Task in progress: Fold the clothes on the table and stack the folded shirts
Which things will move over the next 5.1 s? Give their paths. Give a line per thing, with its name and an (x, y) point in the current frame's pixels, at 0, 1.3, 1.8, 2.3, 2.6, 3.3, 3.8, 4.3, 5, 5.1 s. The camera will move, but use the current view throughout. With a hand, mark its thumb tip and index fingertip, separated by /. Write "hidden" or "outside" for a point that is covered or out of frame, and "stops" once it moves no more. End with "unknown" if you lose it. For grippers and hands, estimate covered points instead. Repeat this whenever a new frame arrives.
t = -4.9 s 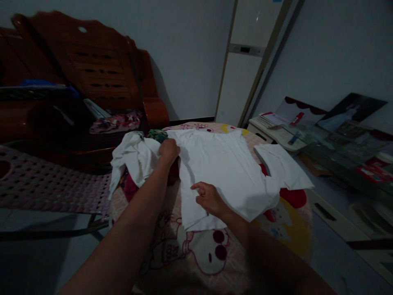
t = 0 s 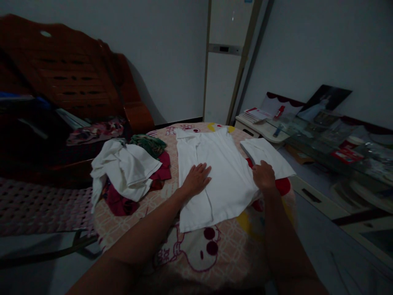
left hand: (209, 178)/(210, 168) (209, 179)/(211, 168) (210, 179)/(210, 169) (210, 180)/(211, 169) (210, 181)/(211, 169) (209, 179)/(211, 168) (209, 178)/(211, 168) (209, 178)/(211, 169) (218, 185)/(226, 179) (219, 190)/(233, 186)
right hand: (254, 169)/(253, 170) (242, 157)/(241, 157) (242, 147)/(241, 148) (231, 141)/(233, 140) (237, 136)/(237, 136) (255, 159)/(253, 161) (251, 164)/(253, 166) (257, 171)/(255, 168) (225, 165)/(227, 166) (231, 151)/(232, 149)

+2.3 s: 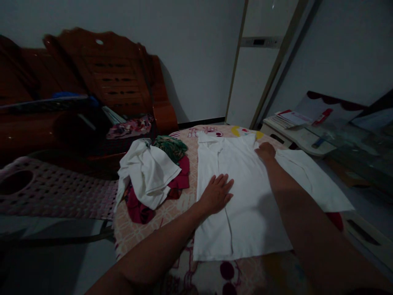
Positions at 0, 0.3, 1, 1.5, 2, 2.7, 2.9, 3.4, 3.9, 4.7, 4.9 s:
white T-shirt: (238, 184) (239, 184) (239, 184) (241, 184) (242, 185) (233, 187) (233, 186) (234, 187) (231, 187) (231, 184) (231, 184)
left hand: (231, 195)/(233, 182) (231, 196)/(233, 182) (231, 193)/(233, 180) (230, 192)/(233, 180) (230, 192)/(233, 181) (241, 205)/(252, 198) (242, 212)/(260, 210) (239, 210)/(257, 213) (244, 210)/(248, 204) (234, 208)/(249, 206) (234, 211)/(256, 212)
right hand: (259, 149)/(261, 149) (267, 145)/(266, 144) (290, 178)/(287, 179) (285, 183)/(286, 186) (292, 195)/(290, 189) (252, 182)/(253, 182) (260, 164)/(261, 161) (260, 146)/(258, 144) (235, 145)/(233, 143) (266, 178)/(266, 181) (269, 198)/(268, 197)

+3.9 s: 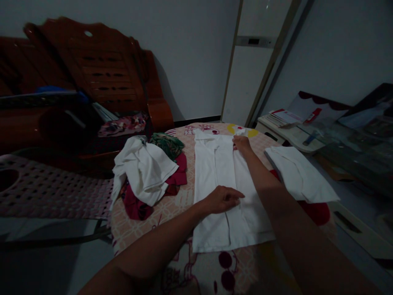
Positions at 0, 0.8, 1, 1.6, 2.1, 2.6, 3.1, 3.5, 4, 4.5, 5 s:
left hand: (241, 204)/(244, 198) (231, 203)/(245, 200) (231, 205)/(251, 205) (247, 220)/(260, 222) (247, 209)/(255, 202) (245, 225)/(251, 222) (237, 197)/(237, 195) (213, 176)/(218, 175) (213, 176)/(219, 176) (213, 177)/(219, 177) (213, 175)/(218, 174)
right hand: (231, 142)/(229, 141) (261, 173)/(261, 176) (263, 192)/(263, 191) (274, 219)/(265, 205) (272, 220)/(265, 206) (285, 229)/(273, 223) (265, 211)/(256, 210) (239, 204)/(236, 205) (248, 234)/(246, 228) (243, 229)/(246, 230) (234, 220)/(227, 216)

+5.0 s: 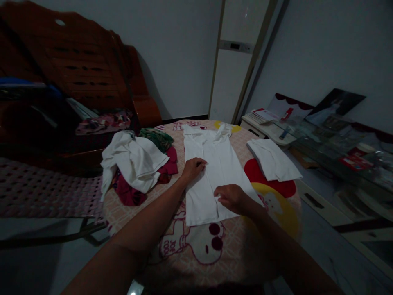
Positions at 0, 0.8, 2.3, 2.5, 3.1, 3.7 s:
white T-shirt: (216, 167) (216, 169) (217, 168) (217, 167) (215, 167) (212, 154)
left hand: (201, 165)/(206, 164) (202, 147)/(203, 143) (213, 170)/(212, 160) (218, 190)/(215, 188) (209, 212)/(212, 210) (203, 182)/(210, 174)
right hand: (221, 200)/(215, 198) (215, 204)/(208, 204) (250, 182)/(247, 184) (241, 202)/(237, 197) (246, 200)/(241, 203) (234, 177)/(226, 173)

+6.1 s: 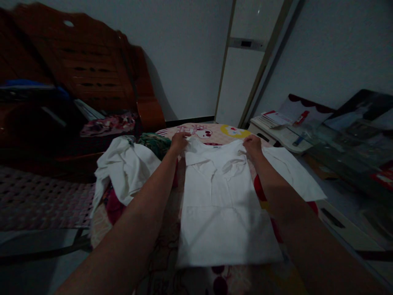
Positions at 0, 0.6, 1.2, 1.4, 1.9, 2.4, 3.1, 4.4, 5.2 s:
left hand: (186, 144)/(190, 136) (188, 144)/(188, 141) (187, 141)/(186, 141) (181, 137)/(181, 134) (180, 151)/(177, 147) (184, 150)/(185, 145) (182, 149)/(186, 146) (192, 151)/(191, 146) (191, 151)/(188, 145)
right hand: (245, 145)/(242, 143) (239, 145)/(238, 144) (239, 144)/(239, 143) (235, 143)/(234, 141) (210, 167)/(208, 170) (209, 167)/(205, 162) (214, 165)/(212, 164) (219, 162)/(218, 164) (217, 178)/(213, 179)

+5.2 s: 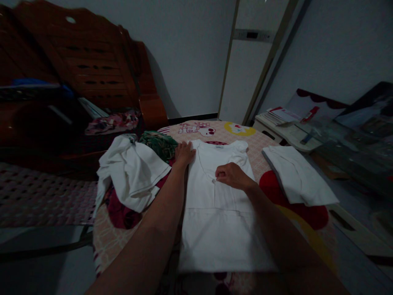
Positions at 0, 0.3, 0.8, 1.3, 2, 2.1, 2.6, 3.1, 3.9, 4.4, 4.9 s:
left hand: (194, 150)/(191, 143) (194, 150)/(191, 143) (194, 150)/(190, 143) (222, 155)/(228, 153) (225, 147)/(228, 151) (224, 146)/(226, 152) (209, 156)/(213, 151) stops
right hand: (220, 178)/(216, 180) (221, 180)/(219, 181) (219, 185)/(221, 187) (246, 160)/(245, 160) (229, 158)/(223, 153) (224, 164)/(216, 161) (245, 158)/(240, 153) (244, 146)/(238, 142) (246, 143)/(245, 140) (226, 162)/(229, 162) (235, 170)/(231, 168)

